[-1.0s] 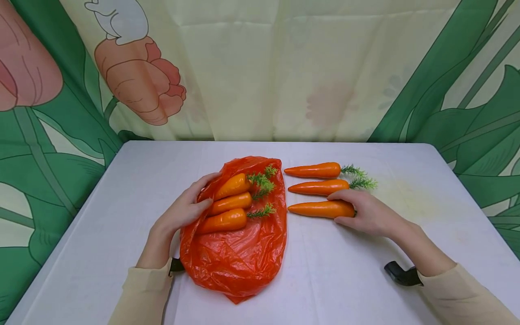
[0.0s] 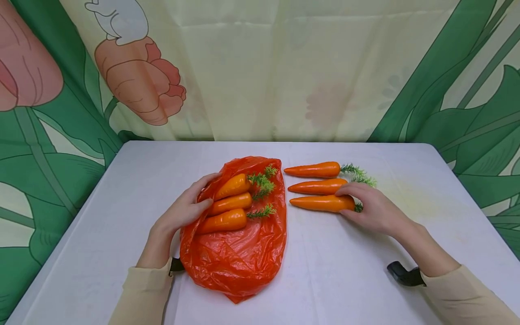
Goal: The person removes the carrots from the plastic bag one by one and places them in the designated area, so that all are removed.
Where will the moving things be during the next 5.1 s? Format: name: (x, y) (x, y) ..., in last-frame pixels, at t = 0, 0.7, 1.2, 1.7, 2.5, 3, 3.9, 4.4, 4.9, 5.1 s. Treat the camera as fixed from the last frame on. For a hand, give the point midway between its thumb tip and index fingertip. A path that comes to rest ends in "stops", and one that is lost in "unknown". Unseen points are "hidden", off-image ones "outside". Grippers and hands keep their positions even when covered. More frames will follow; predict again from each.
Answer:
right hand: (343, 205) (338, 203) (318, 201) (284, 204) (253, 210) (238, 216) (228, 222) (226, 227) (228, 226) (233, 223)

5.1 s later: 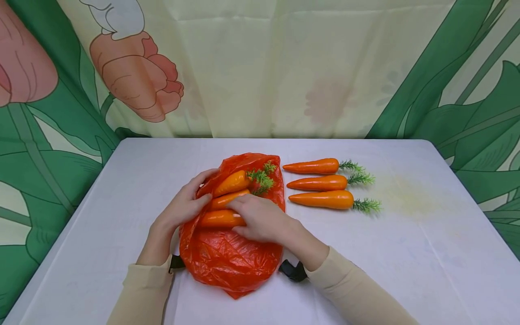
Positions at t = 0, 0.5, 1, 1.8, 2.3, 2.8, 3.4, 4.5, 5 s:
orange carrot with green top: (221, 218) (235, 214) (263, 209) (298, 214) (317, 218) (324, 223) (326, 222) (330, 215) (331, 216)
right hand: (231, 220) (250, 215) (276, 212) (305, 215) (327, 221) (334, 226) (341, 226) (344, 219) (324, 215)

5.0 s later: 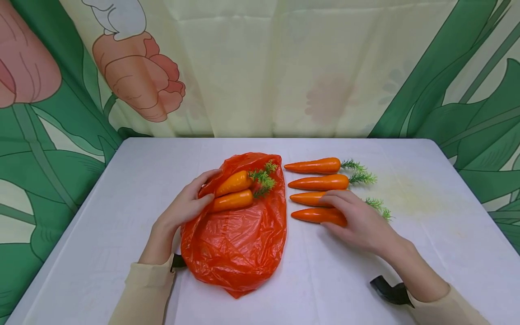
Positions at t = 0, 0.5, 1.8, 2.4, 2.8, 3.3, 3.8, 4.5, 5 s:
orange carrot with green top: (231, 200) (231, 200) (231, 200) (231, 206) (231, 211) (230, 215) (233, 221) (230, 223) (238, 220)
right hand: (326, 215) (284, 214) (245, 209) (243, 210) (241, 214) (238, 218) (244, 222) (242, 225) (251, 222)

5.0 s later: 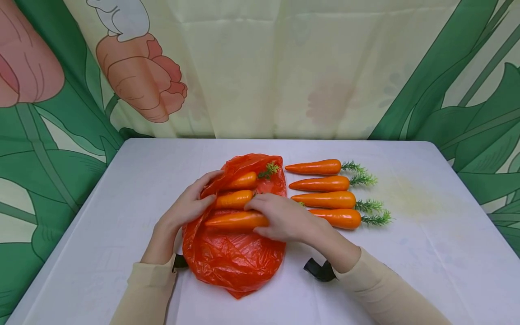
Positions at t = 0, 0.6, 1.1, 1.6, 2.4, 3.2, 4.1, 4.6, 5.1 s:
orange carrot with green top: (240, 220) (268, 209) (296, 195) (327, 179) (355, 163) (377, 160) (390, 165) (391, 172) (389, 171)
right hand: (252, 223) (279, 210) (306, 198) (336, 181) (364, 166) (385, 163) (400, 167) (401, 174) (398, 173)

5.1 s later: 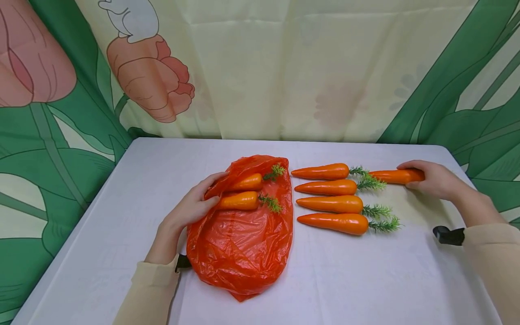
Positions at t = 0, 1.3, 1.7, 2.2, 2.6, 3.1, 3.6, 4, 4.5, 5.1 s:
right hand: (408, 177) (413, 173) (413, 170) (390, 166) (358, 173) (312, 180) (280, 186) (263, 190) (248, 193) (241, 201)

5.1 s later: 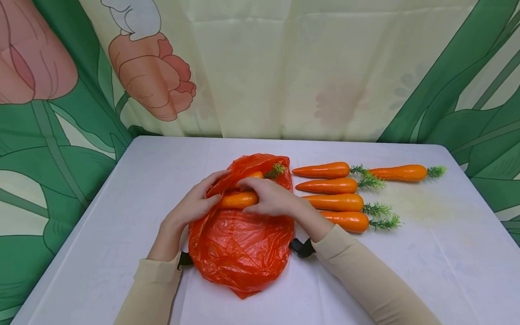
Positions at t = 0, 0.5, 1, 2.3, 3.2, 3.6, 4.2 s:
orange carrot with green top: (239, 200) (236, 202) (240, 200) (284, 188) (318, 188) (338, 183) (368, 182)
right hand: (242, 199) (239, 205) (247, 202) (293, 192) (328, 191) (350, 186) (377, 186)

